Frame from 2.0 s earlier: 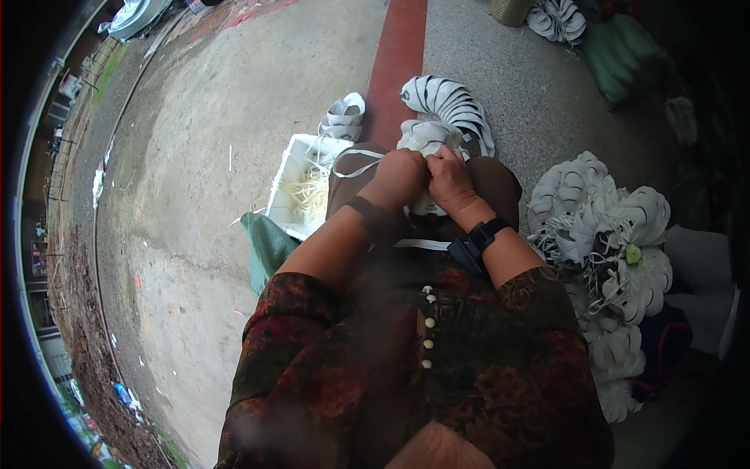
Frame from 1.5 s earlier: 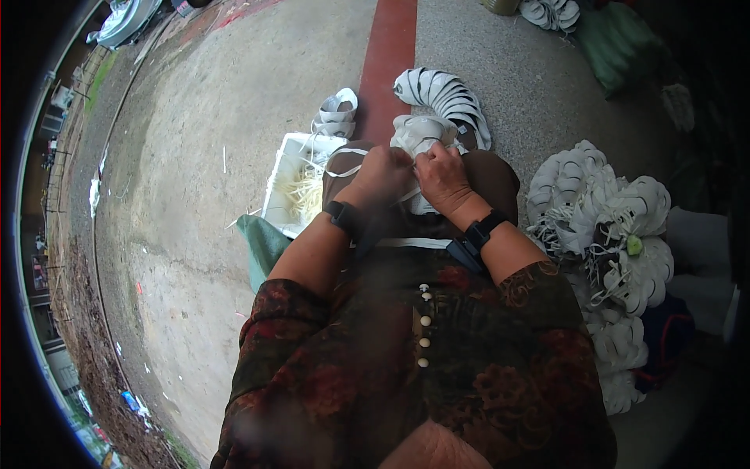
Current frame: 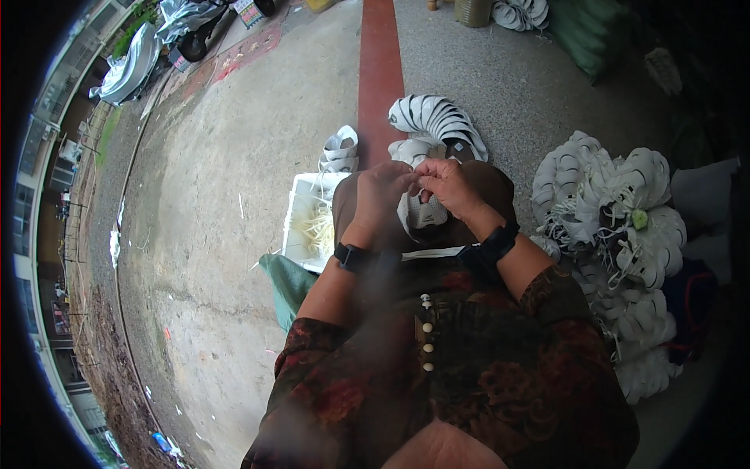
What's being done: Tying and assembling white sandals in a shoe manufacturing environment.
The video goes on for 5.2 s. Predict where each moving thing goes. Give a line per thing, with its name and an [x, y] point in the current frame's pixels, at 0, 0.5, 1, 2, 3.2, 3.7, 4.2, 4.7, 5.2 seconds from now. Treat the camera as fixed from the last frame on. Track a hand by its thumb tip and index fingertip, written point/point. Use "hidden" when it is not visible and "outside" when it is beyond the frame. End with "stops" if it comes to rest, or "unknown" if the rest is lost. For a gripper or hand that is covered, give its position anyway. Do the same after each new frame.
flat white shoelace: [408, 190] [412, 191] [416, 194] [534, 177] [526, 179] [498, 230] [522, 218] [431, 230] [424, 217]
left hand: [413, 178]/[412, 175] [414, 181]/[415, 177] [415, 188]/[417, 185] [411, 197]/[414, 190] [403, 169]/[402, 167] [410, 184]/[412, 173] [379, 161]/[380, 161] [440, 209]/[441, 212] [433, 198]/[427, 211]

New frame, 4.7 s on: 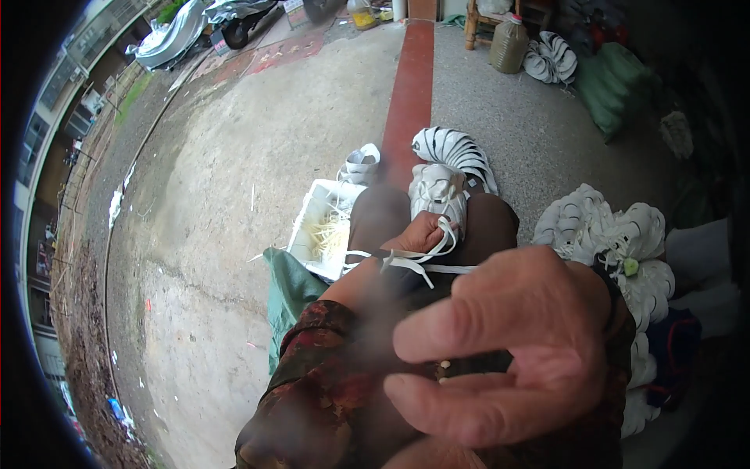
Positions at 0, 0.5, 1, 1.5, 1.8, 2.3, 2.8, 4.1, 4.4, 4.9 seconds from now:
white shoe upper: [437, 199] [428, 198] [425, 200] [427, 200] [428, 199] [428, 200] [428, 200] [425, 210] stops
left hand: [446, 228]/[447, 232] [441, 219]/[434, 230] [446, 226]/[437, 233] [448, 226]/[436, 233] [449, 225]/[436, 234] [450, 226]/[436, 235] [450, 226]/[437, 235] [464, 264]/[445, 265] [466, 281]/[444, 276] [465, 284]/[451, 282]
right hand: [434, 381]/[424, 378] [445, 175]/[441, 176] [434, 197]/[443, 198] [446, 197]/[450, 199] [448, 190]/[447, 188] [441, 196]/[447, 200] [444, 189]/[444, 190] [431, 181]/[444, 190] [442, 186]/[443, 189] [445, 207]/[446, 203]

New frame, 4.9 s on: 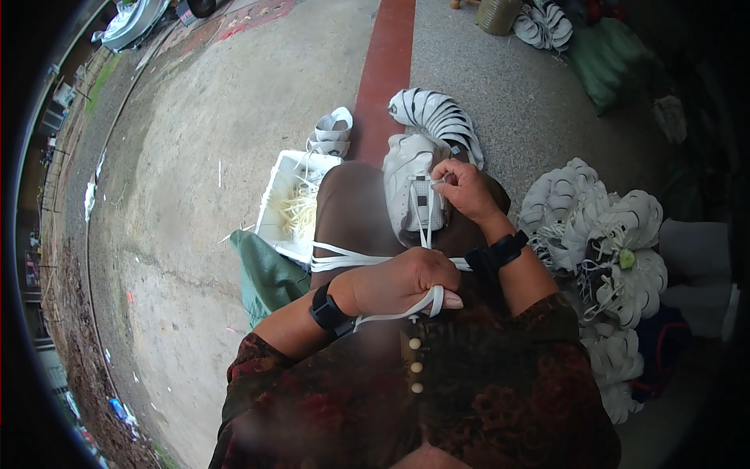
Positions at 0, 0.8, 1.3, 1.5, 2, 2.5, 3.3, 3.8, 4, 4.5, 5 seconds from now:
flat white shoelace: [425, 237] [446, 186] [425, 179] [429, 185] [432, 186] [433, 186] [430, 182] [437, 184] [436, 185] [435, 189] [443, 169]
left hand: [459, 309]/[441, 300] [228, 233]/[238, 248] [382, 201]/[385, 187] [404, 207]/[404, 197] [402, 209]/[401, 200] [407, 209]/[408, 200] [352, 195]/[358, 188] [205, 237]/[206, 235] [191, 262]/[191, 262] [335, 222]/[332, 226] [402, 191]/[393, 196]
right hand: [435, 189]/[436, 183] [557, 196]/[550, 201] [452, 200]/[446, 187] [450, 190]/[444, 181] [463, 189]/[457, 182] [462, 188]/[460, 186] [489, 189]/[495, 190] [633, 218]/[633, 220] [648, 233]/[649, 235] [491, 218]/[498, 217] [440, 177]/[449, 180]

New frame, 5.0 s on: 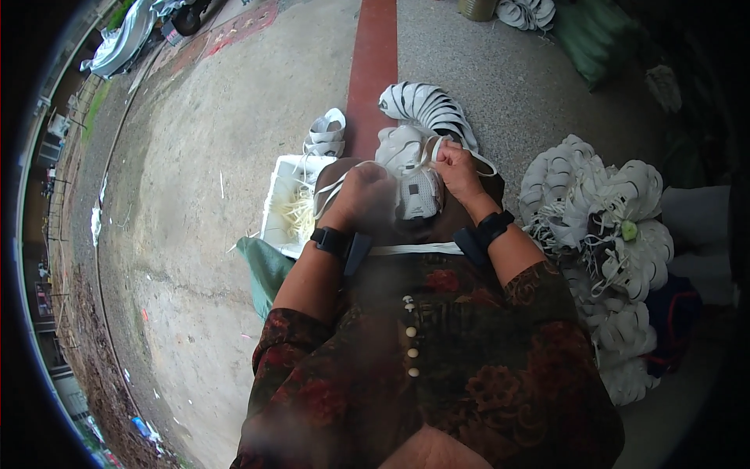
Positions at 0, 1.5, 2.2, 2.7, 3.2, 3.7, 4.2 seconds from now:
white shoe upper: [410, 171] [414, 145] [396, 160] [407, 156] [407, 159] [403, 147] [404, 150]
flat white shoelace: [431, 157] [428, 149] [448, 154] [443, 151] [333, 175] stops
left hand: [393, 183]/[386, 188] [421, 169]/[419, 169] [377, 180]/[375, 189] [391, 165]/[385, 164] [395, 167]/[390, 169] [396, 176]/[390, 179] [388, 180]/[384, 179]
right hand: [430, 165]/[439, 167] [430, 165]/[428, 163] [404, 172]/[406, 170] [408, 174]/[404, 163] [409, 170]/[403, 166] [402, 170]/[401, 171] [403, 171]/[404, 175]

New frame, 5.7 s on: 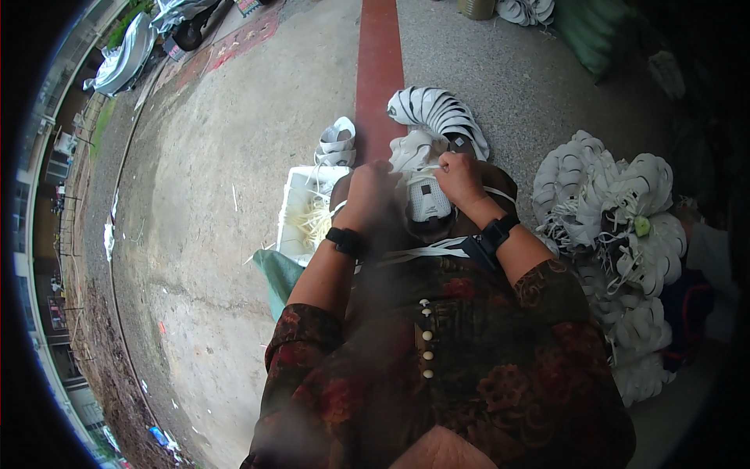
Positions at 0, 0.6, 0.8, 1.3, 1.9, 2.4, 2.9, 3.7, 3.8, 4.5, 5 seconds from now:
left hand: [396, 177]/[389, 174] [410, 178]/[406, 180] [407, 176]/[409, 184] [408, 181]/[405, 184] [403, 176]/[392, 177] [408, 181]/[396, 172] [394, 199]/[390, 189] [419, 180]/[419, 176] [417, 180]/[417, 174] [376, 198]/[372, 198] [254, 255]/[254, 255]
right hand: [437, 169]/[442, 170] [429, 156]/[434, 160] [433, 168]/[439, 170] [438, 163]/[438, 166] [431, 165]/[438, 173] [445, 171]/[447, 169] [466, 179]/[468, 172] [430, 167]/[433, 167] [428, 167]/[432, 167] [464, 179]/[468, 182] [597, 191]/[597, 191]

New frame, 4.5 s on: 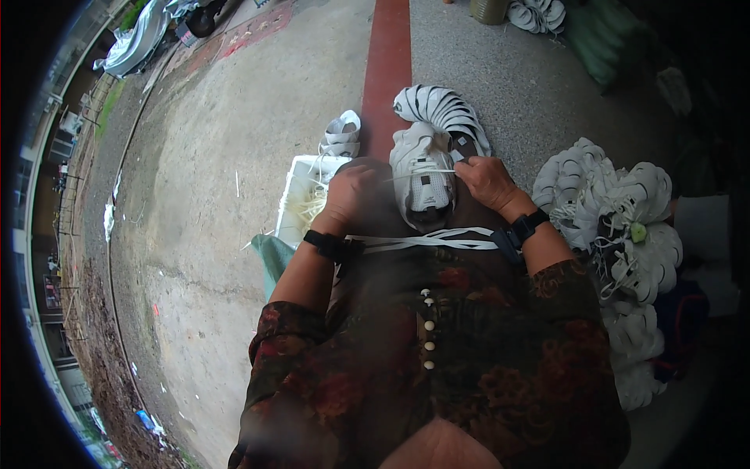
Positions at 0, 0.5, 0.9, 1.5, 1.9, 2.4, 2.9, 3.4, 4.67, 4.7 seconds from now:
white shoe upper: [423, 174] [423, 174] [423, 174] [423, 168] [420, 169] [420, 167] [421, 168] [417, 152] [413, 157] [415, 157]
flat white shoelace: [424, 172] [430, 170] [432, 169] [443, 156] [439, 158] [438, 157] [441, 156] [453, 158] [437, 162] [439, 161]
left hand: [377, 184]/[373, 185] [253, 235]/[253, 235] [258, 252]/[255, 255] [403, 181]/[399, 182] [399, 184]/[392, 186] [405, 172]/[404, 179] [405, 172]/[397, 173] [402, 182]/[403, 178] [424, 175]/[423, 164] [425, 174]/[423, 160]
right hand: [464, 171]/[467, 174] [595, 195]/[595, 195] [613, 219]/[616, 222] [449, 168]/[456, 170] [439, 167]/[446, 168] [439, 169]/[445, 166] [446, 173]/[445, 168] [412, 179]/[413, 177] [440, 181]/[444, 176] [440, 181]/[443, 176]

